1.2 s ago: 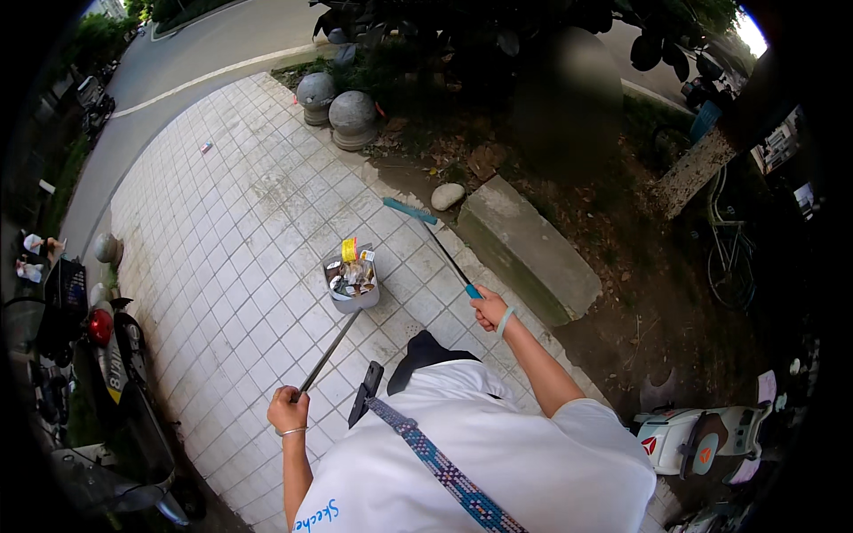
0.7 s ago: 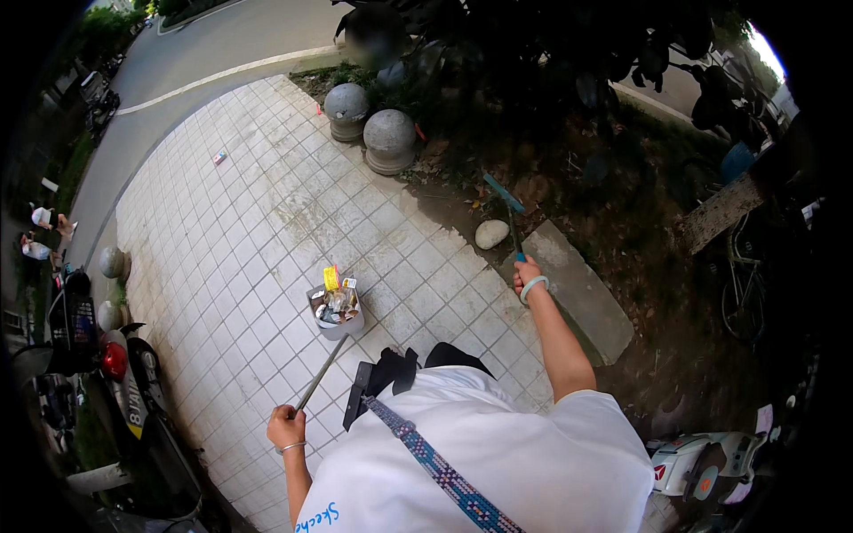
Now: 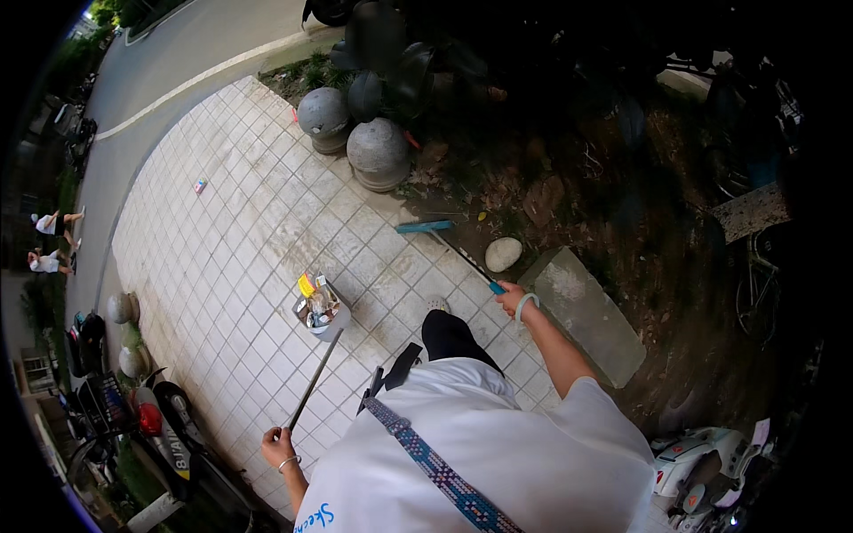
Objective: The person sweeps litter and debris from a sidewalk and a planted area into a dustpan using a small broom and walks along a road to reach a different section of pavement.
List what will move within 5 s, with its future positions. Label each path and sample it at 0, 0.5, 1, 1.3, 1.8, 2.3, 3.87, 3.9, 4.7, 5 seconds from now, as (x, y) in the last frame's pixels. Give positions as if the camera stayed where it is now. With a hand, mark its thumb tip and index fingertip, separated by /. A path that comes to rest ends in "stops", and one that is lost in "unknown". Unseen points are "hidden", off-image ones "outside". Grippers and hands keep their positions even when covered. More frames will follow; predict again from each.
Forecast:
small teal broom: (456, 251) (532, 223) (488, 238) (515, 238) (413, 233) hidden (236, 164) (236, 164) (267, 94) (235, 118)
gray long-handled dustpan: (323, 313) (302, 299) (298, 300) (299, 293) (290, 295) (247, 305) (160, 218) (161, 216) (182, 175) (180, 169)
clear plastic wrapper: hidden (473, 214) (433, 211) (315, 155) stops
small yellow leaf: (481, 216) (481, 216) (481, 216) (481, 216) (370, 233) (263, 163) stops
left hand: (284, 432)/(280, 432) (272, 414)/(268, 416) (263, 406)/(259, 406) (260, 401)/(256, 402) (266, 402)/(262, 402) (249, 390)/(247, 392) (143, 282)/(143, 284) (142, 280)/(142, 282) (138, 233)/(137, 233) (137, 225)/(135, 225)
right hand: (497, 299)/(497, 282) (533, 269)/(540, 258) (526, 301)/(533, 286) (514, 274)/(516, 274) (439, 283)/(446, 273) (385, 258)/(389, 259) (237, 165)/(238, 165) (236, 166)/(237, 166) (254, 123)/(264, 117) (222, 143)/(237, 138)

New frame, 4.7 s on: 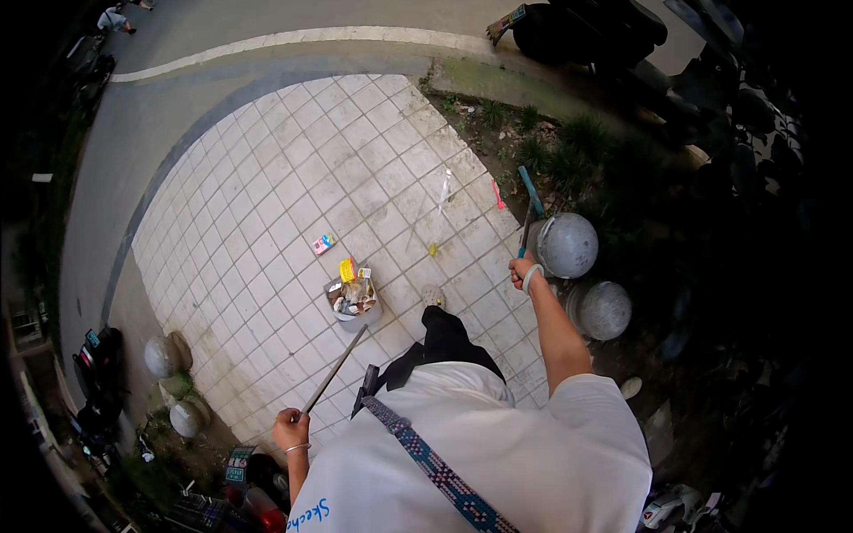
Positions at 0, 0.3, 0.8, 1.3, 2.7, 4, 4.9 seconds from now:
small teal broom: (528, 217) (464, 228) (444, 234) (347, 227) (319, 220) (286, 201) (206, 143)
gray long-handled dustpan: (353, 301) (351, 293) (326, 296) (300, 302) (287, 299) (245, 225) (165, 164)
small pink and blue packet: (323, 244) (323, 244) (323, 244) (323, 244) (320, 245) (280, 212) (210, 166)
red wrapper strip: (497, 195) (497, 195) (497, 195) (356, 202) (335, 228) hidden hidden
clear plastic wrapper: (445, 188) (445, 188) (445, 188) (310, 203) (290, 229) hidden hidden
left hand: (303, 417)/(297, 416) (298, 408)/(292, 407) (287, 399)/(283, 398) (286, 395)/(281, 391) (288, 368)/(284, 368) (254, 306)/(250, 307) (166, 198)/(164, 202)
right hand: (509, 265)/(516, 252) (458, 285)/(467, 267) (428, 267)/(435, 262) (375, 254)/(381, 251) (361, 258)/(356, 238) (350, 207)/(336, 192) (240, 116)/(236, 121)

